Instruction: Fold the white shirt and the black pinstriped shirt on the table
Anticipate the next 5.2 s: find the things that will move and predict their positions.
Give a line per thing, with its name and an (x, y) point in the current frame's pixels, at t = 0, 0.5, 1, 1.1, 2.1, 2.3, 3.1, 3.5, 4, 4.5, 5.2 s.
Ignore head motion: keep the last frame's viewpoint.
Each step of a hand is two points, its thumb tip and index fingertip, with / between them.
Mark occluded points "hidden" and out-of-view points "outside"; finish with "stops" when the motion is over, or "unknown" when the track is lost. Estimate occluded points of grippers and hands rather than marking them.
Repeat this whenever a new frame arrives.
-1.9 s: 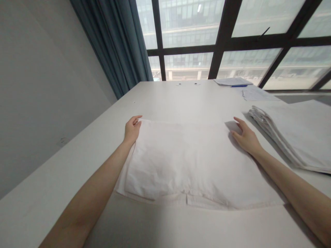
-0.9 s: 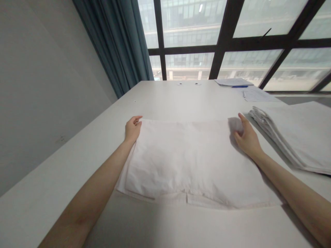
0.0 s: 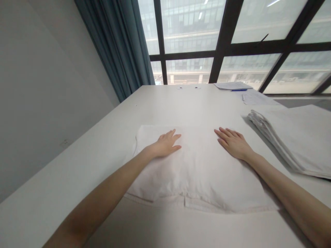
white shirt: (189, 165) (189, 165) (189, 165) (189, 165) (188, 161) (188, 160) (187, 154) stops
left hand: (180, 147)/(180, 136) (193, 144)/(191, 132) (169, 139)/(168, 129) (163, 138)/(162, 128) (157, 134)/(156, 126) (156, 133)/(155, 126) (179, 168)/(177, 149) (174, 184)/(179, 158) (161, 182)/(179, 170) (161, 181)/(178, 172) (167, 176)/(176, 171)
right hand: (219, 139)/(215, 131) (219, 139)/(215, 131) (221, 139)/(218, 131) (221, 138)/(220, 131) (197, 168)/(185, 163) (191, 175)/(180, 164) (198, 171)/(190, 153) (210, 180)/(201, 157) (214, 173)/(205, 165) (218, 187)/(201, 170) (224, 178)/(207, 175)

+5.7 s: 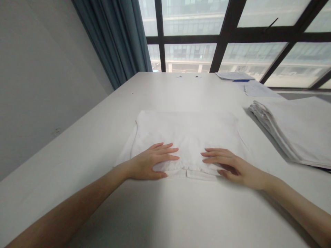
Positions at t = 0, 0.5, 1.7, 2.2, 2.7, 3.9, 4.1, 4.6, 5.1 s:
left hand: (167, 177)/(179, 160) (167, 164)/(179, 160) (168, 180)/(181, 170) (168, 167)/(182, 162) (168, 172)/(183, 168) (172, 169)/(185, 160) (172, 166)/(183, 157) (169, 160)/(175, 147) (169, 167)/(171, 143)
right hand: (218, 171)/(203, 163) (219, 170)/(207, 165) (214, 172)/(202, 168) (215, 162)/(202, 161) (215, 167)/(194, 165) (218, 152)/(212, 141) (211, 161)/(200, 149) (214, 156)/(207, 144) (215, 152)/(209, 140)

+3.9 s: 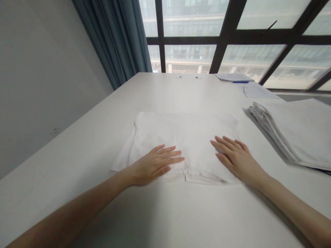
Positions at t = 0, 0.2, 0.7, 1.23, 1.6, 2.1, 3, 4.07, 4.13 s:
left hand: (171, 170)/(184, 161) (172, 168)/(183, 159) (168, 162)/(175, 148) (168, 169)/(171, 144) (169, 170)/(171, 145) (168, 170)/(171, 145) (182, 132)/(180, 120) (181, 143)/(182, 132) (184, 149)/(185, 135)
right hand: (217, 154)/(211, 142) (211, 162)/(200, 151) (214, 158)/(206, 145) (215, 154)/(209, 141) (192, 148)/(185, 138) (212, 122)/(211, 116) (220, 122)/(219, 116) (223, 122)/(223, 117) (224, 122)/(223, 117)

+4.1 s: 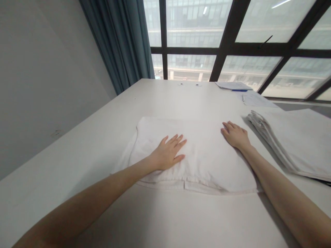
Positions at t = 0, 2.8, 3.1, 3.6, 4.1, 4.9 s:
white shirt: (188, 153) (197, 173) (197, 174) (197, 173) (195, 157) (191, 155)
left hand: (183, 154)/(185, 141) (169, 157)/(177, 149) (158, 133)/(170, 134) (165, 140)/(166, 133) (162, 139)/(164, 133) (154, 132)/(154, 134)

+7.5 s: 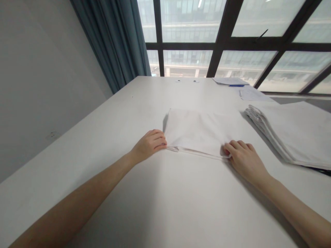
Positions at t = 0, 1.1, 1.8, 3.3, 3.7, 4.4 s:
white shirt: (201, 133) (201, 132) (200, 132) (201, 133) (192, 137) (190, 139)
left hand: (168, 146)/(166, 147) (167, 148)/(178, 145) (172, 154)/(185, 152) (171, 152)/(182, 150) (173, 165)/(186, 164) (175, 169)/(188, 165)
right hand: (234, 155)/(227, 155) (221, 158)/(220, 159) (220, 153)/(219, 154) (215, 160)/(203, 157) (224, 151)/(217, 153) (218, 153)/(218, 156)

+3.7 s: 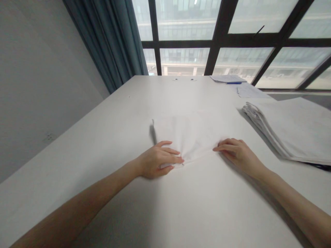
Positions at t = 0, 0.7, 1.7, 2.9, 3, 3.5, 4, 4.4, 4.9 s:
white shirt: (190, 136) (188, 138) (201, 151) (200, 155) (200, 155) (200, 155) (207, 166) (209, 177) (209, 176)
left hand: (171, 165)/(184, 164) (173, 170)/(186, 165) (158, 132)/(167, 127) (174, 136)/(176, 124) (175, 137)/(176, 125) (174, 139)/(174, 126) (168, 132)/(167, 133) (174, 137)/(172, 137) (175, 134)/(177, 129)
right hand: (222, 150)/(215, 152) (216, 152)/(216, 155) (184, 170)/(171, 161) (190, 146)/(180, 145) (195, 130)/(187, 129) (200, 129)/(199, 122) (215, 134)/(215, 130) (200, 140)/(200, 137) (197, 139)/(202, 137)

